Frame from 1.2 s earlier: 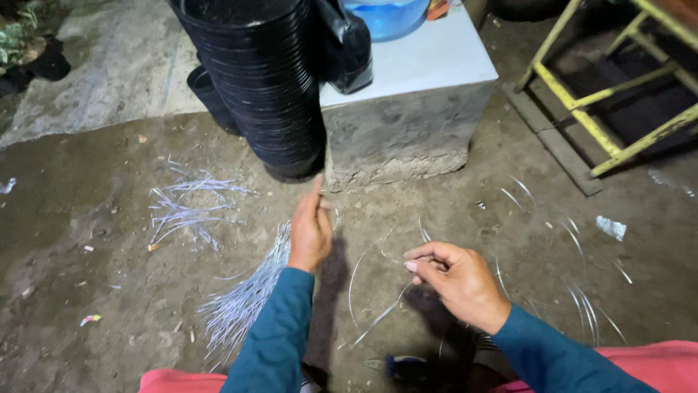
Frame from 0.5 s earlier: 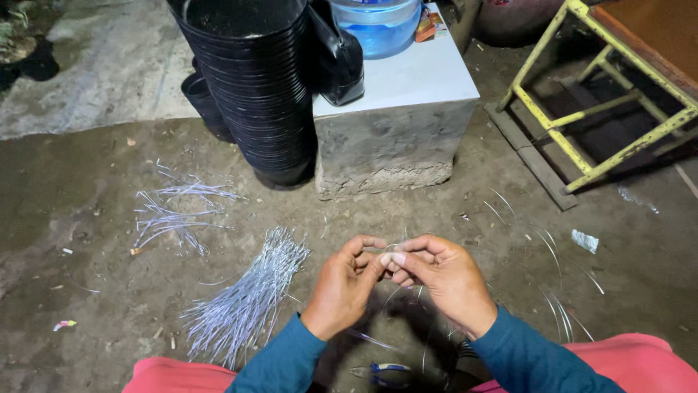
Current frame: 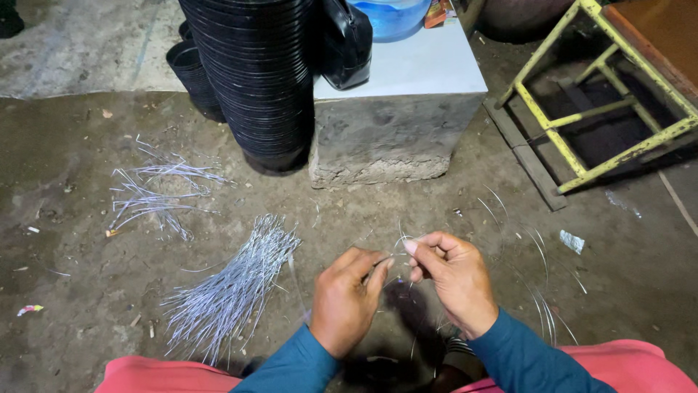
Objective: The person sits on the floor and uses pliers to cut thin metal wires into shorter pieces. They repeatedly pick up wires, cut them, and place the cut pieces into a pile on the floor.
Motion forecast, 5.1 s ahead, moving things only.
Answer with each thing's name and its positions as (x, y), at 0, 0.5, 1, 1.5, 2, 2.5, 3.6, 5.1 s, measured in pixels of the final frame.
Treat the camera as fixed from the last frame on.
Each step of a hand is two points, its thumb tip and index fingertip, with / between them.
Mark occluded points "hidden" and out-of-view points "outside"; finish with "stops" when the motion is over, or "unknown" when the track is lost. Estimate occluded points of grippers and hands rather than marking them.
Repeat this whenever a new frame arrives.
thin metal wire: (393, 254) (389, 254) (395, 263) (390, 267) (394, 284) (390, 278) (400, 283) (404, 300)
left hand: (385, 266)/(384, 258) (377, 266)/(378, 255) (384, 273)/(383, 263) (383, 276)/(385, 269) (390, 291)/(389, 281) (383, 282)/(385, 272) (388, 291)/(394, 282) (395, 302)/(398, 296)
right hand: (412, 247)/(410, 250) (426, 243)/(413, 242) (424, 249)/(410, 251) (415, 261)/(409, 257) (407, 291)/(408, 279) (402, 289)/(396, 287) (411, 286)/(407, 289) (415, 288)/(415, 292)

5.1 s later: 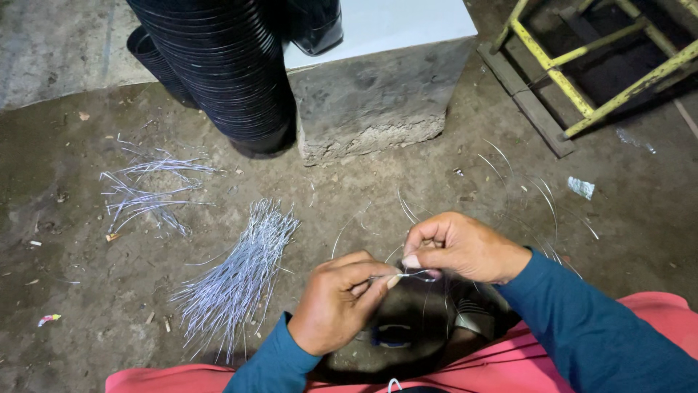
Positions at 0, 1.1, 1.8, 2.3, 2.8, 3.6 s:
thin metal wire: (401, 276) (385, 259) (396, 275) (410, 290) (402, 277) (411, 284)
left hand: (391, 281)/(393, 275) (379, 275)/(383, 256) (389, 287)/(390, 274) (395, 311)/(404, 290) (391, 290)/(396, 275) (391, 310)/(403, 287)
right hand: (412, 262)/(413, 266) (403, 259)/(397, 266) (404, 282)/(407, 269) (414, 283)/(419, 297) (416, 287)/(415, 270) (417, 293)/(415, 293)

